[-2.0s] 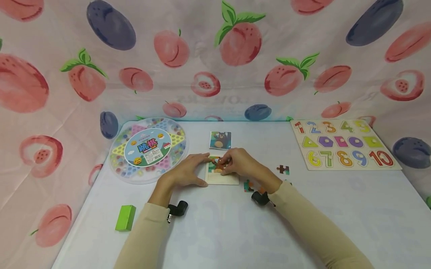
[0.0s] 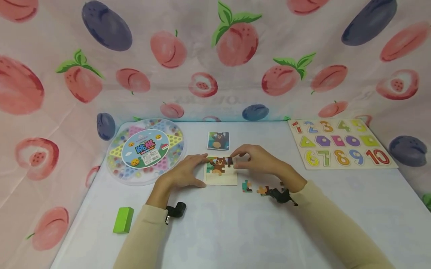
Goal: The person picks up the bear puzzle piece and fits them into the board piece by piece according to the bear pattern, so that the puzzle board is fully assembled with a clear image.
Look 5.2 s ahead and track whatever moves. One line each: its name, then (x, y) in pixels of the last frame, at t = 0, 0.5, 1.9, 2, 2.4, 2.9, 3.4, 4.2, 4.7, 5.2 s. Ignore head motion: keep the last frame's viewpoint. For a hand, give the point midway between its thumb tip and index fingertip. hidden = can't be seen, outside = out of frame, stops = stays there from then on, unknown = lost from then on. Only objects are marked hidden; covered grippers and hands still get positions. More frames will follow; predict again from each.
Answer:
dark brown edge puzzle piece: (281, 169) (281, 169) (281, 169) (281, 169) (281, 169) (276, 164) (260, 161) (231, 165) (230, 167) (229, 169)
right hand: (233, 162) (262, 159) (283, 170) (282, 170) (283, 171) (280, 166) (264, 163) (235, 166) (230, 169) (229, 170)

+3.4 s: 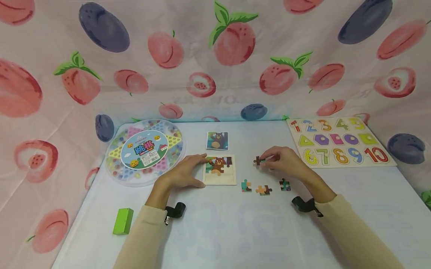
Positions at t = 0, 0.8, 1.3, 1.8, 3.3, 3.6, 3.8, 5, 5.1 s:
dark brown edge puzzle piece: (259, 161) (230, 164) (229, 167) stops
right hand: (263, 162) (234, 166) (229, 169) (228, 170) (229, 171) (231, 170) (239, 169) (247, 188) (247, 189)

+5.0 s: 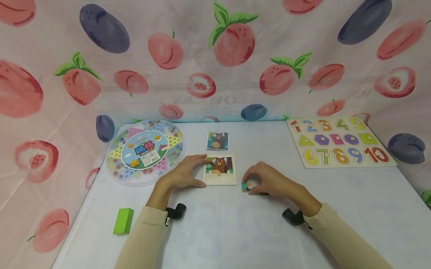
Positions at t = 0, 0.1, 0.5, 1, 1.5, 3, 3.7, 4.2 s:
teal and tan corner puzzle piece: (246, 187) (247, 187) (246, 186) (245, 178) (235, 172) (211, 175) stops
right hand: (247, 188) (247, 189) (247, 188) (246, 179) (238, 174) (211, 178) stops

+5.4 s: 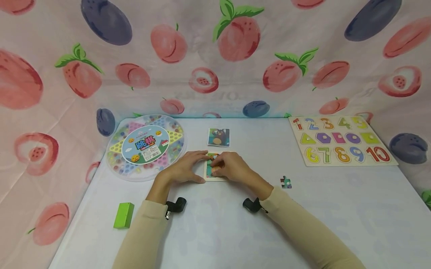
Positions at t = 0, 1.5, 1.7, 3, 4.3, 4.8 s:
right hand: (212, 170) (214, 173) (215, 173) (235, 163) (264, 188) (265, 189)

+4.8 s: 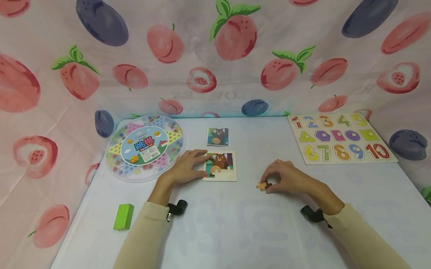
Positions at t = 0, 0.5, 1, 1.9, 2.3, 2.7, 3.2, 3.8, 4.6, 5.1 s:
tan and brown bear belly puzzle piece: (263, 185) (257, 175) (244, 169) (218, 171) stops
right hand: (264, 188) (258, 177) (245, 172) (220, 173) (220, 175) (221, 175) (221, 175) (234, 169) (275, 177) (279, 182)

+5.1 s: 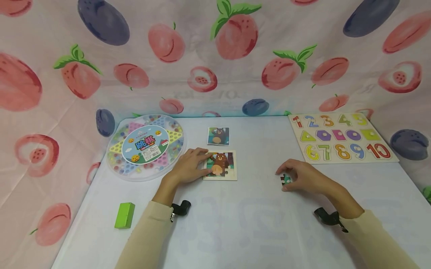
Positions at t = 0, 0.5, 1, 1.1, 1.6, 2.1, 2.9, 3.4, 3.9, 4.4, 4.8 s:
teal and purple corner puzzle piece: (286, 179) (286, 179) (286, 180) (286, 180) (284, 178) (262, 168) (233, 171) stops
right hand: (279, 181) (280, 182) (282, 181) (283, 181) (281, 180) (260, 170) (232, 171) (228, 174) (229, 175) (230, 174) (231, 171)

